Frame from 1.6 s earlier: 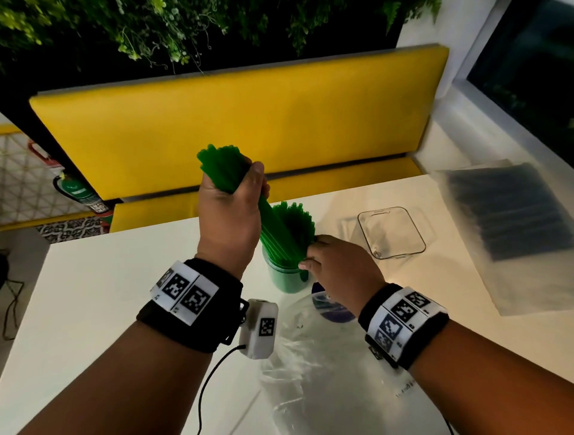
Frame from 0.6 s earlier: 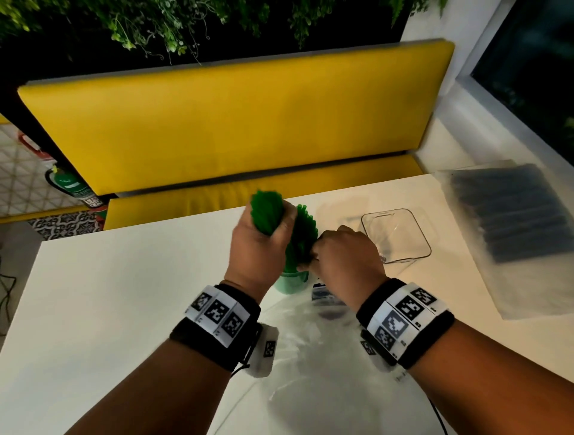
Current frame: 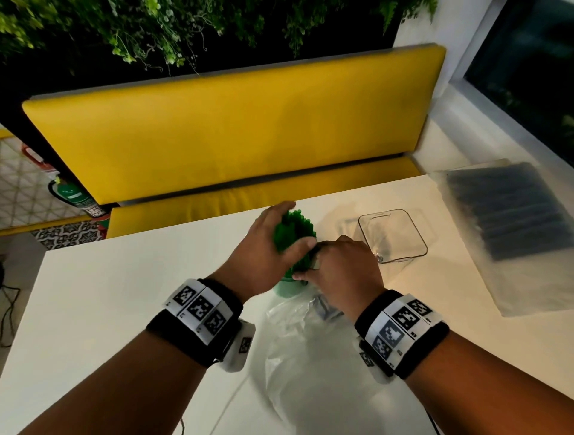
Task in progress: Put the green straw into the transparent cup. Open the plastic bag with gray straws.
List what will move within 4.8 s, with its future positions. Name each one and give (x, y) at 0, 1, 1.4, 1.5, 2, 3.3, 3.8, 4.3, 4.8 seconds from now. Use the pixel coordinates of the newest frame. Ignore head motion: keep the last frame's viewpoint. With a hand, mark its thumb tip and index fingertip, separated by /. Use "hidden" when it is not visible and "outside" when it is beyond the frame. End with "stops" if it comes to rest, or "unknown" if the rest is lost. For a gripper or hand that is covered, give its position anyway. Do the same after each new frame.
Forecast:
empty clear plastic bag: (325, 370) (325, 370) (325, 370) (325, 370) hidden hidden outside stops
left hand: (314, 240)/(291, 195) (339, 236)/(313, 219) (313, 218)/(306, 199) unknown

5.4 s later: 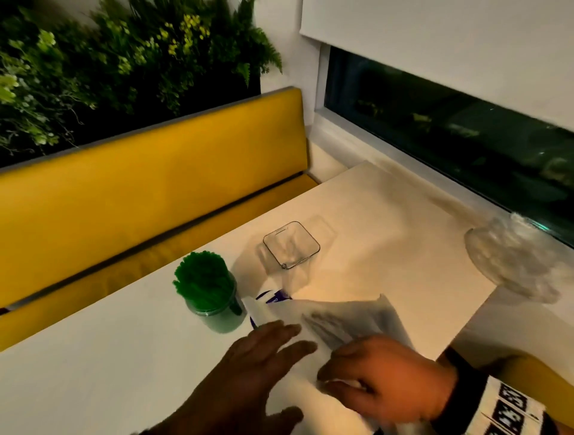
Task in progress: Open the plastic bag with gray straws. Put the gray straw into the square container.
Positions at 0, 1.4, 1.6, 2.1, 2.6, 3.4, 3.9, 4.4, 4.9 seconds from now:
frosted plastic bag for gray straws: hidden (304, 294) (299, 294) (294, 295) (315, 296) (301, 302) (298, 332) (293, 320) (304, 322)

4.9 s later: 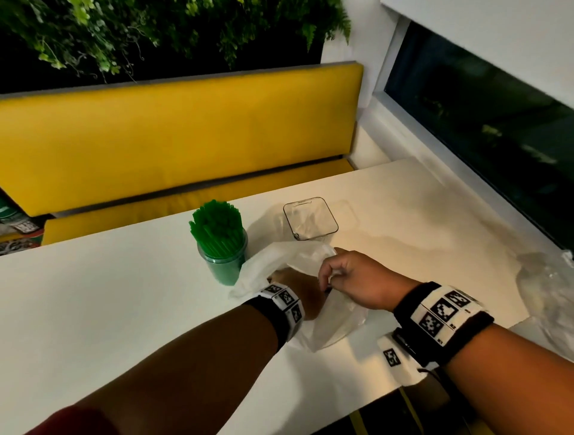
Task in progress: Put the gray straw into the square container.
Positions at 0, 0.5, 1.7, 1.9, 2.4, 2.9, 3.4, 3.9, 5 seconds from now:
frosted plastic bag for gray straws: (303, 294) (307, 295) (311, 316) (310, 311) (309, 306) (305, 313) (313, 303) (305, 318) (298, 311)
bunch of wrapped gray straws: hidden hidden (302, 172) (305, 211) (324, 203) (324, 203) (324, 203) (324, 203) hidden
bunch of wrapped gray straws: hidden hidden hidden hidden hidden hidden (327, 300) (291, 159) hidden
left hand: (319, 293)/(309, 286) (303, 324)/(313, 301) (320, 149)/(314, 147) (327, 208)/(308, 202) (331, 284)/(331, 291) (330, 312)/(318, 314) (338, 302)/(324, 313) (307, 137)/(306, 131) (349, 208)/(350, 201)
right hand: (332, 283)/(320, 291) (337, 276)/(322, 275) (353, 284)/(336, 288) (356, 281)/(337, 287) (324, 275)/(328, 267) (328, 299)/(326, 299) (353, 283)/(341, 280) (341, 287)/(326, 272) (340, 274)/(325, 244)

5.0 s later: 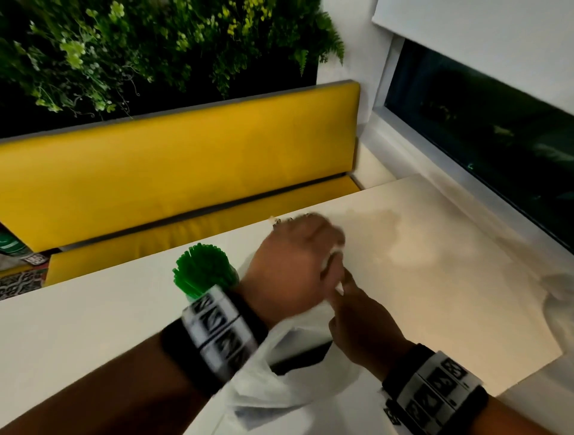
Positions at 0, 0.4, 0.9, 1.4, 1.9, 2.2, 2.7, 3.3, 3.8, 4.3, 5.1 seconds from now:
frosted plastic bag for gray straws: (291, 368) (291, 383) (301, 375) (304, 366) (298, 349) (299, 346) (296, 351) (295, 353) (295, 366) (289, 395) (294, 370)
bunch of wrapped gray straws: hidden hidden (315, 364) (291, 277) (298, 231) hidden hidden hidden hidden hidden hidden
bunch of wrapped gray straws: hidden hidden hidden hidden hidden hidden hidden hidden hidden (315, 380) (246, 229)
left hand: (339, 257)/(340, 247) (315, 368)/(303, 370) (328, 360)/(312, 371) (321, 281)/(331, 274) (313, 217)/(302, 212) (322, 237)/(289, 174) (332, 267)/(335, 236) (327, 254)/(329, 233) (321, 353)/(320, 363) (321, 372)/(309, 381) (261, 205)/(258, 200)
right hand: (338, 322)/(319, 288) (320, 349)/(305, 357) (338, 349)/(325, 349) (343, 322)/(325, 299) (341, 310)/(327, 298) (338, 309)/(322, 296) (335, 311)/(321, 297) (336, 311)/(321, 297) (334, 334)/(311, 326) (333, 369)/(318, 376) (329, 314)/(306, 294)

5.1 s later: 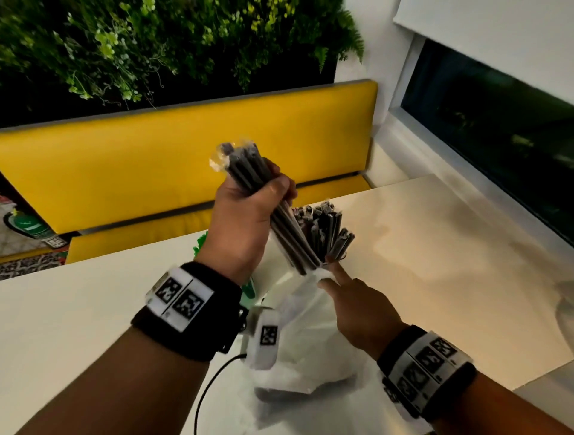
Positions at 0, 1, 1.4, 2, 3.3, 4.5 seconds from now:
frosted plastic bag for gray straws: (305, 350) (309, 336) (308, 338) (319, 346) (301, 336) (320, 336)
left hand: (285, 184)/(282, 179) (348, 242)/(348, 212) (337, 236)/(343, 221) (329, 329)/(337, 331) (315, 325)/(324, 327) (315, 186)/(309, 180)
right hand: (341, 298)/(319, 279) (342, 298)/(325, 284) (342, 300)/(324, 282) (349, 314)/(326, 299) (339, 325)/(337, 323) (336, 272)/(334, 252)

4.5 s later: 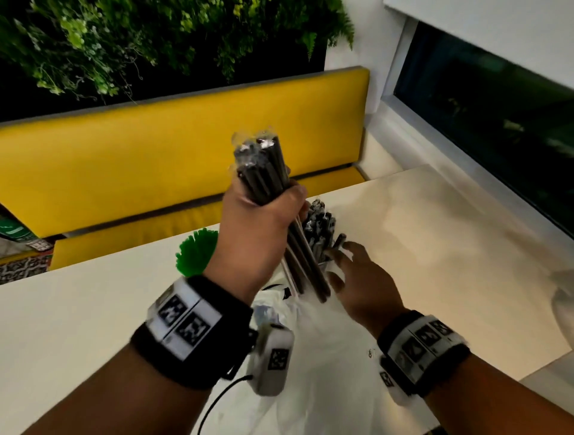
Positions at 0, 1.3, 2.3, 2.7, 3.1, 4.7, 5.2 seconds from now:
bunch of wrapped gray straws: (282, 215) (304, 214) hidden hidden hidden hidden hidden
left hand: (300, 187)/(293, 181) (332, 160)/(294, 120) (301, 210)/(300, 186) (334, 164)/(304, 102) (359, 229)/(365, 178) unknown
right hand: (328, 274)/(326, 253) (321, 259)/(326, 263) (322, 257)/(326, 261) (320, 257)/(325, 259) (327, 261)/(334, 266) unknown

